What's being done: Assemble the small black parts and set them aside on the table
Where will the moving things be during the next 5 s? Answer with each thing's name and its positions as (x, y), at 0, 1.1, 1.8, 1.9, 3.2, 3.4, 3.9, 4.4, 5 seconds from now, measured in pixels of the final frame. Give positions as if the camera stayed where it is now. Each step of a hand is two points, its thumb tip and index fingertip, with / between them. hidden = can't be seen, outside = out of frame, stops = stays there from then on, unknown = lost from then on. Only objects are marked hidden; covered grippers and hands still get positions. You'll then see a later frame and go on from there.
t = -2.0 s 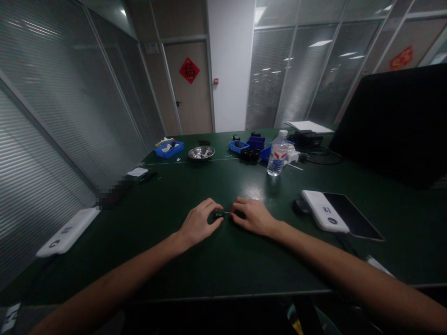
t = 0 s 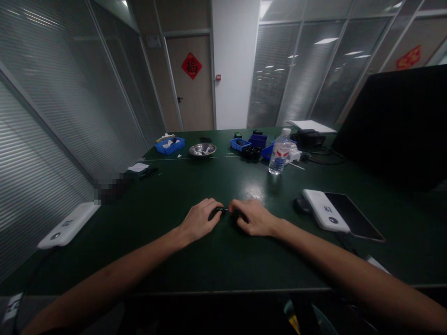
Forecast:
small black plastic part: (219, 211) (223, 212) (226, 213) (227, 212) (228, 216) (228, 217) (228, 216) (227, 220) (217, 229)
left hand: (221, 214)/(225, 210) (222, 214)/(228, 212) (223, 214)/(232, 209) (223, 213)/(232, 207) (226, 217)/(234, 216) (226, 218)/(233, 218) (223, 210)/(227, 209) (226, 216)/(231, 219) (217, 235)/(216, 229)
right hand: (242, 221)/(232, 214) (238, 220)/(228, 213) (237, 220)/(231, 216) (236, 217)/(232, 213) (233, 219)/(234, 219) (233, 220)/(234, 220) (236, 216)/(236, 215) (238, 211)/(239, 211) (238, 209)/(238, 209)

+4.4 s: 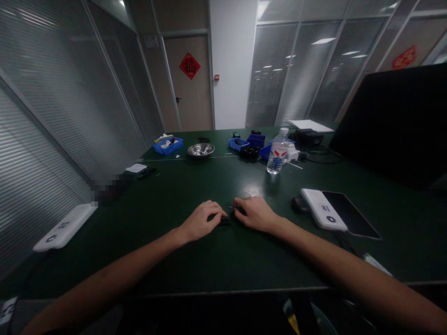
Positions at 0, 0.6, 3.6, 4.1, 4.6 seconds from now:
small black plastic part: (225, 221) (215, 229) hidden hidden hidden
thin metal-tipped tool: (231, 207) (232, 206) hidden hidden (262, 177)
left hand: (224, 216)/(229, 219) (215, 236)/(214, 230) (147, 187)/(148, 187) stops

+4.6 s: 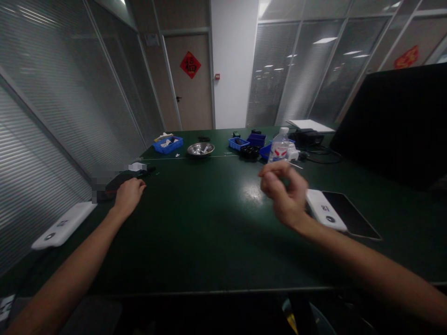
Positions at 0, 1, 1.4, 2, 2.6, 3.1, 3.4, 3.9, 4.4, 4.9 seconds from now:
small black plastic part: hidden hidden hidden hidden hidden (202, 199) (226, 217) (223, 214) stops
thin metal-tipped tool: (261, 176) (237, 198) (238, 198) (237, 198) (238, 199) (238, 198) (238, 199) (233, 209) (231, 212) (230, 211)
right hand: (268, 176)/(259, 176) (239, 205)/(238, 200) (240, 204)/(239, 200) (239, 204)/(238, 200) (240, 204)/(238, 200) (240, 205)/(238, 200) (239, 204)/(239, 200) (236, 210)/(239, 209) (235, 215)/(237, 211) (235, 214)/(238, 210)

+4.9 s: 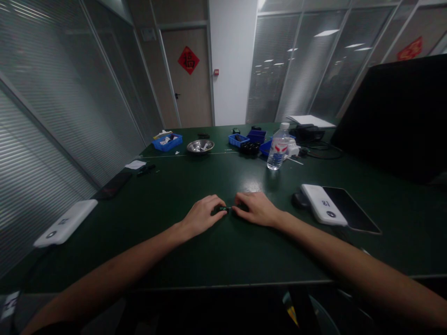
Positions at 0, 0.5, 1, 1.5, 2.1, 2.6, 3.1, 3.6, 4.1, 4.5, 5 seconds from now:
right hand: (235, 210)/(238, 206) (235, 210)/(237, 206) (235, 211)/(236, 208) (234, 212)/(236, 211) (234, 212)/(233, 212) (234, 214)/(234, 212) (234, 213)/(232, 212) (233, 212)/(233, 212) (233, 211)/(233, 210) (233, 214)/(232, 213) (233, 210)/(233, 209)

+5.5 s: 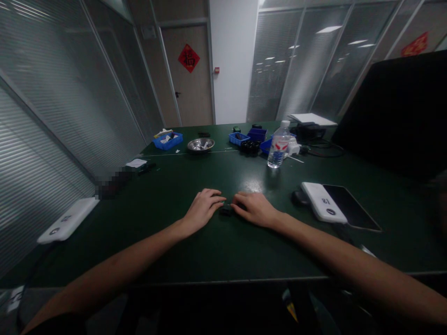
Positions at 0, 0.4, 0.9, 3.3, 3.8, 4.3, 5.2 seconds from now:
left hand: (221, 204)/(227, 200) (219, 205)/(225, 198) (228, 215)/(233, 210) unknown

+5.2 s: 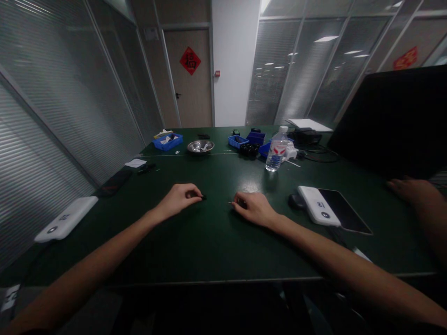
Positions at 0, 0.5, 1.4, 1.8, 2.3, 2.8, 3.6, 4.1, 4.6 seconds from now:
small black plastic part: (202, 197) (218, 209) (221, 210) (223, 211) (224, 211) (226, 213) (227, 214) (225, 212) (222, 213)
thin metal-tipped tool: (231, 202) (231, 209) (228, 209) (228, 209) (229, 209) (228, 211) hidden hidden hidden
left hand: (198, 200)/(200, 197) (221, 214)/(224, 211) (221, 213)/(225, 208) (222, 214)/(226, 210) (221, 212)/(227, 208) (223, 215)/(229, 211) (225, 215)/(230, 211) (225, 216)/(232, 210) (219, 209)/(227, 205)
right hand: (234, 205)/(235, 204) (235, 210)/(235, 208) (234, 213)/(232, 210) (233, 214)/(232, 212) (234, 213)/(232, 212) (231, 215)/(230, 214) (231, 213)/(231, 213) (233, 213)/(232, 211) (238, 204)/(239, 203)

